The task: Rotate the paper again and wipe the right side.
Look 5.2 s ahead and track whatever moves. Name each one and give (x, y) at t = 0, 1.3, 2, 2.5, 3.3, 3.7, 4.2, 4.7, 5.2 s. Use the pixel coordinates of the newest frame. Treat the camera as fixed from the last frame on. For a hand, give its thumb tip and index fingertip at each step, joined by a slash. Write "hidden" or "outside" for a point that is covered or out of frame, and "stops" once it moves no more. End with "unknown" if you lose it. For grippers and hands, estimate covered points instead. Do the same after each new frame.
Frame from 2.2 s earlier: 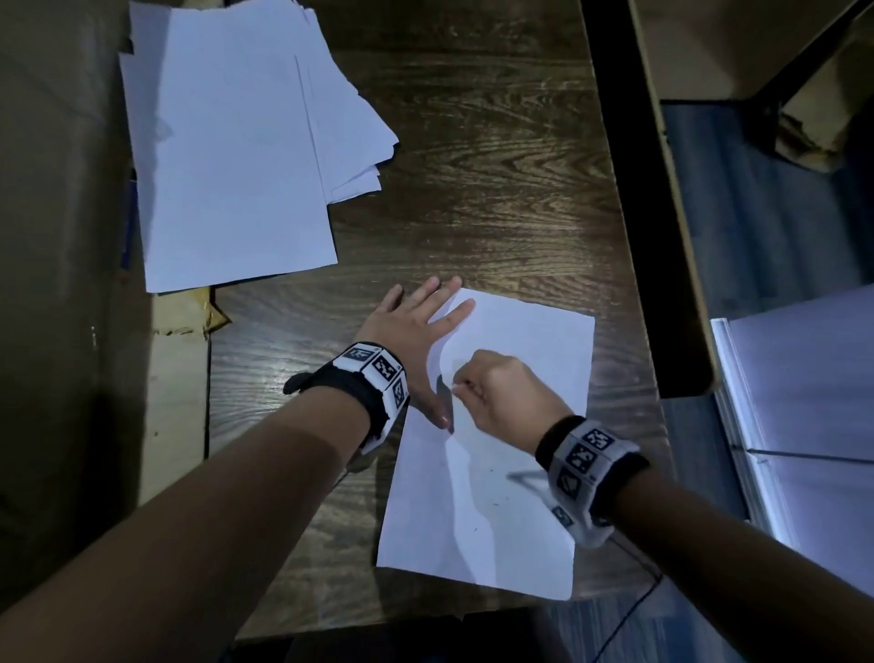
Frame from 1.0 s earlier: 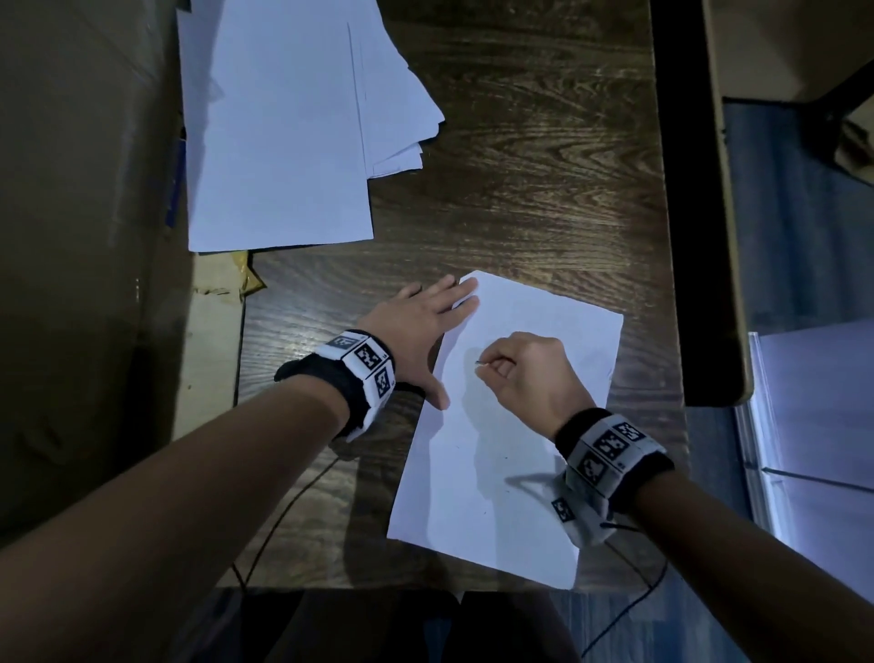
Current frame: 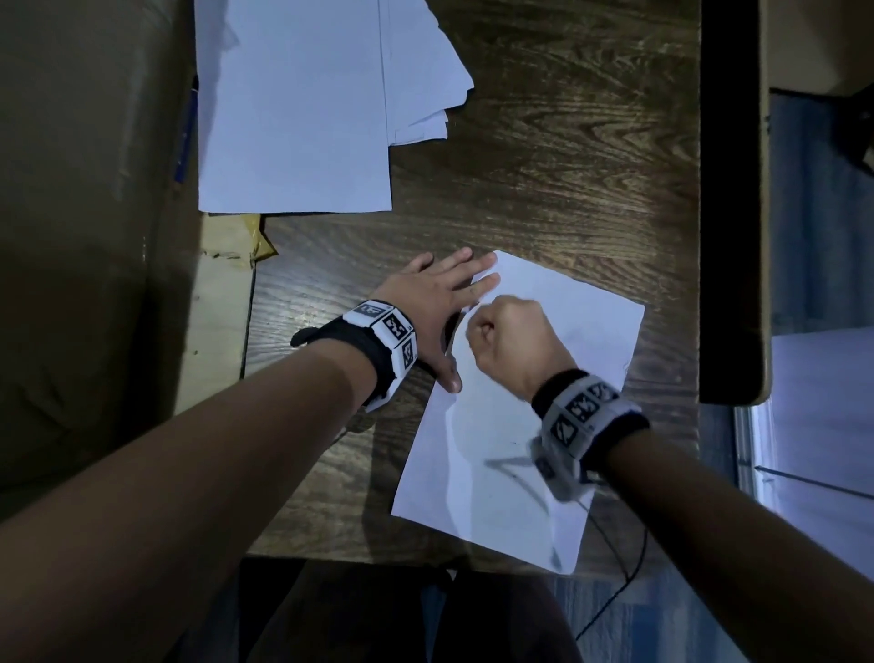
white paper sheet with clipped corner: (523, 405) (526, 402) (527, 402) (528, 404) (527, 405) (530, 404) (530, 402) (536, 390) (536, 398)
small white eraser: (471, 324) (484, 367) (493, 370) (489, 344) (478, 381) (503, 397) (529, 363) (511, 364) (521, 370)
left hand: (456, 388)/(493, 272) (457, 388)/(494, 272) (468, 414)/(516, 305) (466, 416)/(514, 298) (465, 413)/(515, 298) (473, 417)/(515, 299) (474, 418)/(516, 298) (476, 417)/(518, 300) (500, 425)/(532, 309)
right hand: (481, 332)/(481, 348) (491, 372)/(490, 385) (498, 375)/(495, 381) (499, 351)/(493, 363) (487, 395)/(485, 410) (509, 402)/(506, 398) (532, 369)/(528, 362) (519, 369)/(513, 367) (524, 373)/(521, 368)

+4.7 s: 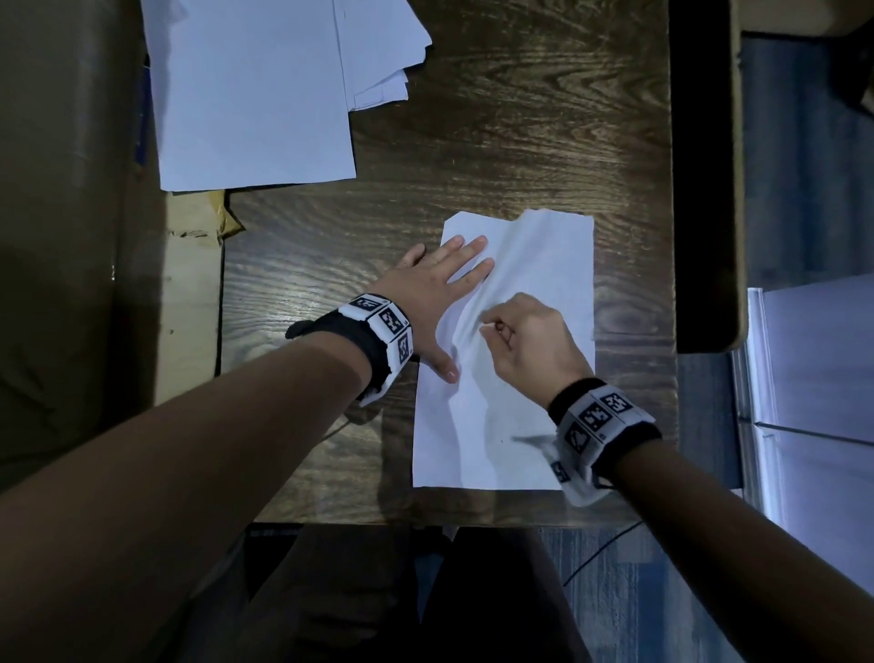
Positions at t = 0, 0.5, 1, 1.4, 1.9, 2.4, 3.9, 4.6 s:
small white eraser: (483, 324) (494, 330) (493, 334) (485, 348) (489, 308) (495, 309) (512, 287) (495, 235)
left hand: (453, 379)/(488, 261) (477, 385)/(503, 269) (475, 394)/(502, 267) (476, 395)/(502, 266) (478, 392)/(505, 265) (475, 393)/(502, 262) (477, 391)/(495, 256) (493, 338)/(480, 212)
right hand: (492, 328)/(486, 327) (497, 332)/(494, 327) (500, 339)/(494, 336) (494, 355)/(488, 354) (496, 311)/(491, 314) (501, 316)/(497, 318) (518, 291)/(513, 293) (501, 238)/(496, 243)

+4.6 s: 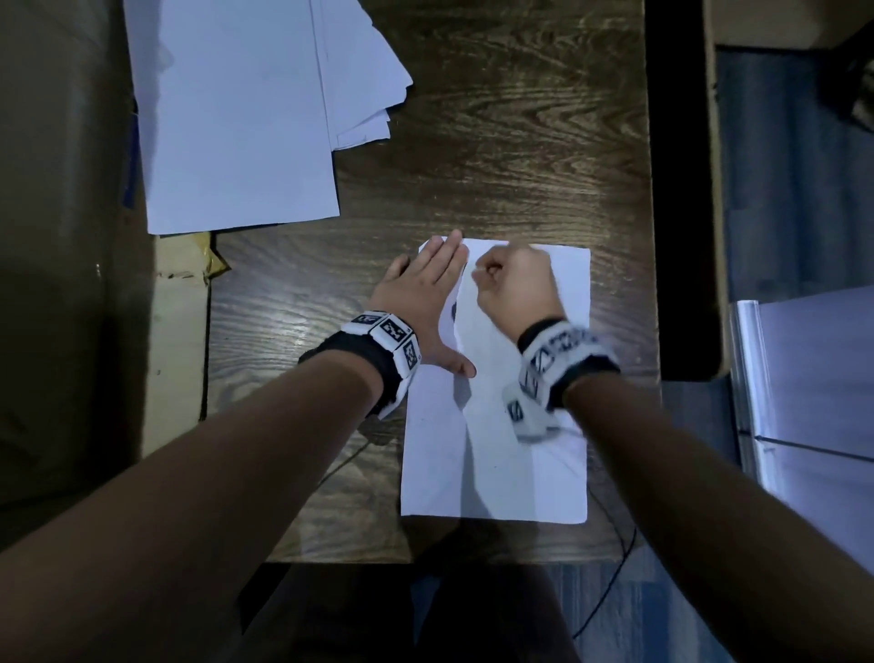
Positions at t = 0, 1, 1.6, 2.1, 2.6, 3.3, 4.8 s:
small white eraser: (477, 269) (460, 283) (472, 263) (477, 290) (475, 302) (488, 300) (487, 321)
right hand: (483, 272)/(478, 276) (470, 283)/(464, 292) (476, 267)/(473, 271) (480, 285)/(480, 292) (480, 301)/(479, 306) (493, 299)/(490, 302) (492, 323)/(488, 329)

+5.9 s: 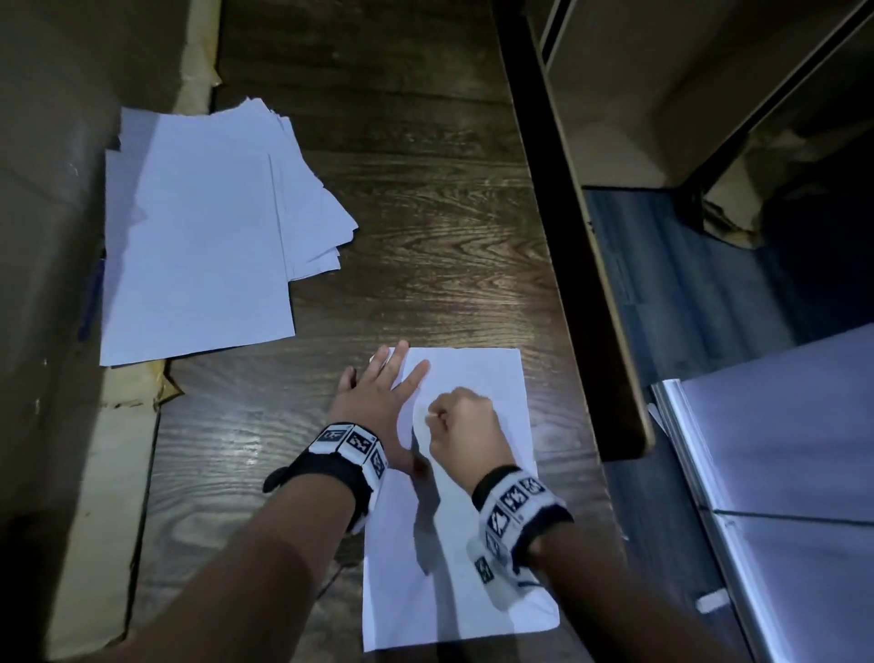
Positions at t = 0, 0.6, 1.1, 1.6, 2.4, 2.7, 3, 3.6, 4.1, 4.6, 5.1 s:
white paper sheet with clipped corner: (457, 481) (457, 481) (459, 484) (459, 481) (467, 471) (463, 470) (462, 469) (463, 468) (463, 470) (462, 468) (479, 471)
small white eraser: (430, 414) (438, 405) (444, 398) (442, 430) (472, 418) (460, 397) (457, 390) (460, 367) (449, 396) (460, 375) (474, 399)
left hand: (427, 465)/(426, 358) (429, 470)/(425, 360) (431, 472)/(427, 362) (426, 472)/(430, 361) (440, 469)/(419, 357) (434, 471)/(447, 358) (435, 472)/(448, 358) (434, 470)/(447, 356) (434, 470)/(447, 357) (435, 470)/(443, 355) (468, 480)/(428, 373)
right hand: (438, 417)/(433, 425) (454, 369)/(450, 377) (452, 397)/(448, 405) (450, 436)/(449, 447) (482, 422)/(475, 430) (467, 401)/(462, 405) (468, 393)/(465, 407) (465, 366)/(460, 371) (459, 400)/(456, 409) (467, 374)/(461, 382) (479, 403)/(474, 404)

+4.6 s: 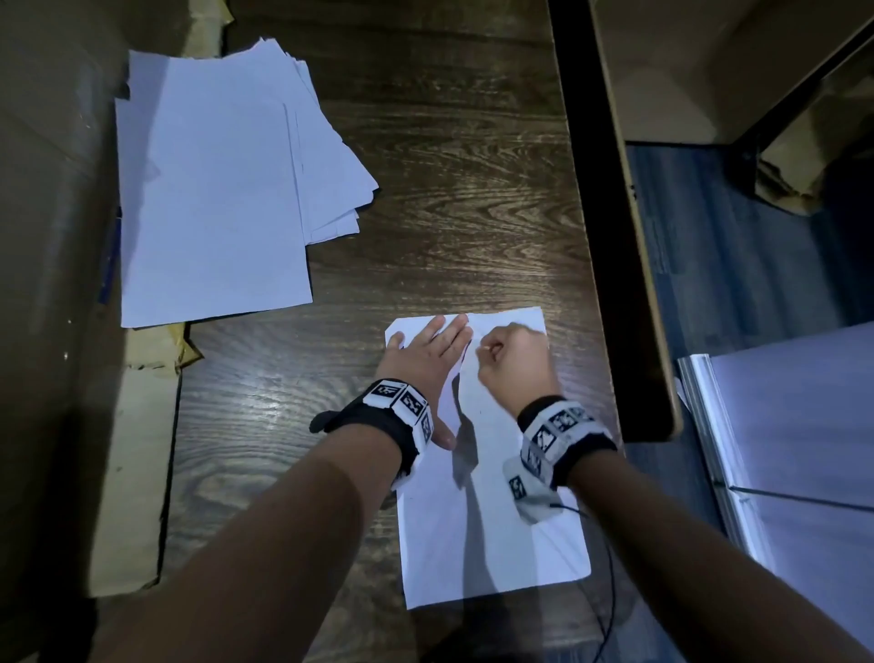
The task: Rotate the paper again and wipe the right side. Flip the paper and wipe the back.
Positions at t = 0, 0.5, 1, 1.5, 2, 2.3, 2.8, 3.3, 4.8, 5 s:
white paper sheet with clipped corner: (479, 443) (496, 448) (537, 418) (531, 413) stops
small white eraser: (481, 349) (495, 374) (499, 374) (431, 352) hidden hidden hidden (427, 363) (431, 395) (428, 331)
left hand: (452, 444)/(465, 327) (485, 456)/(448, 345) (454, 417)/(433, 395) (432, 444)/(427, 328) (428, 447)/(423, 328) (425, 443)/(423, 328) (426, 444)/(422, 327) (425, 445)/(419, 323) (422, 444)/(417, 324) (419, 440)/(419, 325)
right hand: (488, 348)/(482, 356) (499, 379)/(494, 379) (504, 375)/(496, 376) (435, 353)/(430, 359) (432, 380)/(431, 388) (435, 351)/(431, 361) (431, 402)/(429, 408) (431, 366)/(430, 374) (435, 401)/(432, 407) (432, 332)/(429, 345)

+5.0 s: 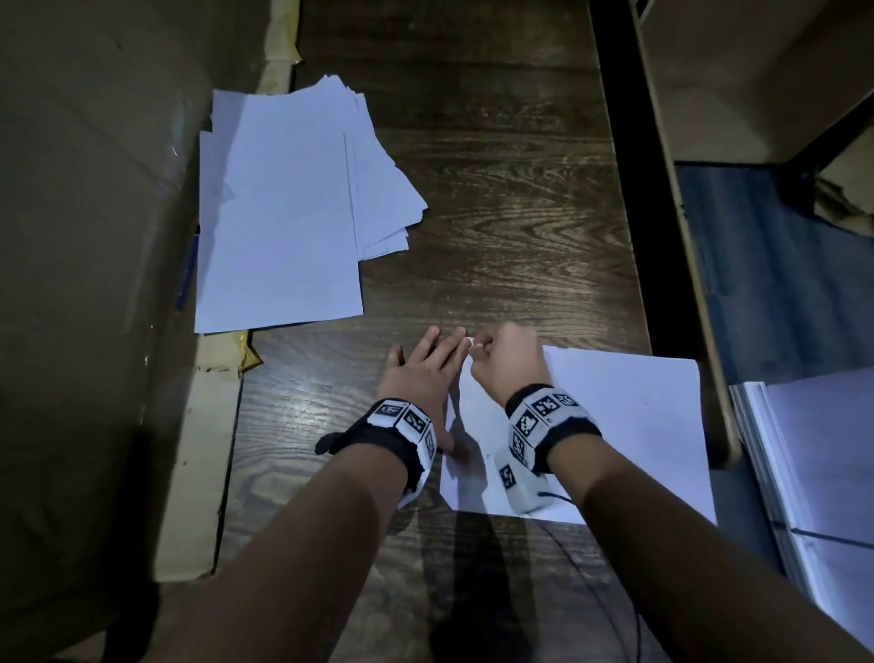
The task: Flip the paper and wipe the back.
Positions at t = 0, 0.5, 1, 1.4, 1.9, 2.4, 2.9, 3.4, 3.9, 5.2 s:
small white eraser: (474, 344) (484, 357) (478, 398) (480, 376) (482, 383) (475, 351) (470, 360) (470, 420) (482, 438) (497, 386)
left hand: (462, 453)/(464, 339) (466, 456)/(463, 339) (464, 458)/(462, 340) (467, 457)/(463, 340) (466, 459)/(462, 339) (469, 455)/(464, 338) (465, 454)/(462, 338) (460, 455)/(461, 337) (466, 459)/(461, 337) (467, 458)/(485, 345)
right hand: (477, 346)/(474, 359) (491, 361)/(488, 372) (485, 400)/(480, 408) (488, 380)/(482, 388) (489, 388)/(484, 393) (480, 351)/(476, 360) (475, 363)/(471, 374) (477, 421)/(475, 427) (488, 442)/(487, 447) (502, 390)/(497, 398)

